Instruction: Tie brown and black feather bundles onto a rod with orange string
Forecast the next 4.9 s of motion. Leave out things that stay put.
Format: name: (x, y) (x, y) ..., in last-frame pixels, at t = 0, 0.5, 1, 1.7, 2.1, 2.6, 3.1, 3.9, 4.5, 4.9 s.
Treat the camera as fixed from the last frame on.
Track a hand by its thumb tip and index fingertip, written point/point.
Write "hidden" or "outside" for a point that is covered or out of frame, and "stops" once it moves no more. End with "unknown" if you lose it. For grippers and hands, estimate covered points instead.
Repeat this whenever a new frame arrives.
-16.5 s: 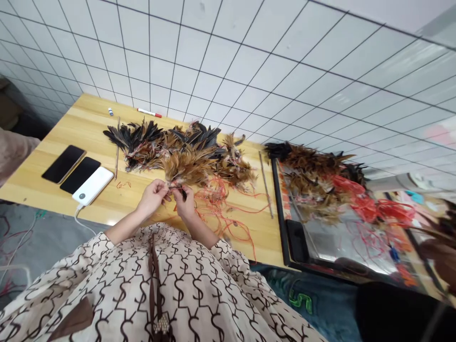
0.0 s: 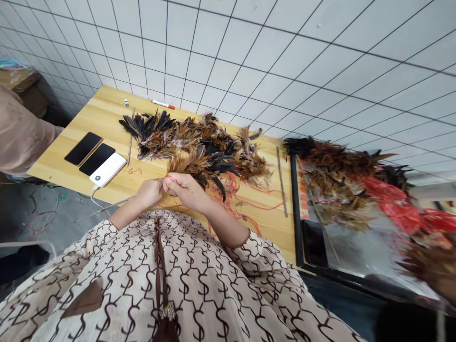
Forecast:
rod with brown and black feathers: (189, 165) (158, 137) (143, 135) (134, 137) (132, 136) (136, 136) (140, 138) (150, 143) (157, 144) (158, 143)
small brown feather bundle: hidden (182, 138) (182, 138) (182, 138) (179, 142) (168, 160) (188, 168) (159, 160) stops
orange string: (170, 180) (179, 172) (183, 175) (156, 182) (156, 182) (159, 183) (160, 182) (159, 180) (152, 190) (152, 190)
left hand: (163, 187)/(165, 191) (151, 164)/(148, 171) (140, 162)/(139, 170) (131, 164)/(128, 175) (131, 166)/(126, 178) (133, 164)/(129, 174) (137, 165)/(136, 173) (149, 166)/(147, 175) (153, 170)/(149, 176) (154, 175)/(150, 177)
right hand: (162, 178)/(167, 194) (208, 179)/(203, 194) (220, 175)/(220, 187) (165, 159)/(161, 162) (169, 158)/(165, 158) (172, 165)/(170, 168) (193, 167)/(189, 164) (169, 169)/(163, 170) (154, 177)/(153, 177) (155, 177)/(153, 178)

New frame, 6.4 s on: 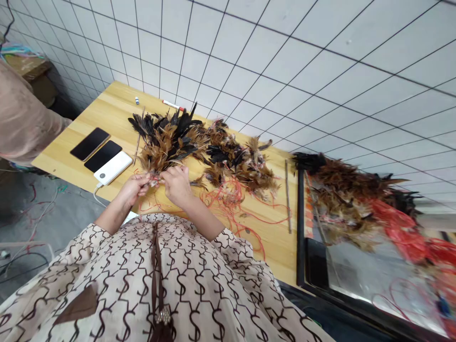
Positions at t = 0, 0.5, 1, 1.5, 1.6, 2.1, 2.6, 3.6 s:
rod with brown and black feathers: (165, 144) (164, 142) (166, 144) (169, 146) (170, 146) (161, 143) (175, 149) (183, 152)
small brown feather bundle: (160, 161) (159, 160) (160, 160) (162, 161) (162, 161) (156, 159) (166, 165) (170, 165)
left hand: (156, 176)/(153, 180) (152, 174)/(148, 179) (155, 180)/(153, 182) (160, 178)/(152, 186) (161, 178)/(151, 186) (153, 174)/(145, 181) (164, 180)/(152, 189) (160, 182)/(158, 189)
right hand: (164, 180)/(158, 181) (161, 184)/(153, 183) (161, 179)/(157, 179) (163, 180)/(159, 178) (163, 180)/(158, 178) (171, 176)/(178, 165) (154, 182)/(161, 185) (155, 181)/(162, 175)

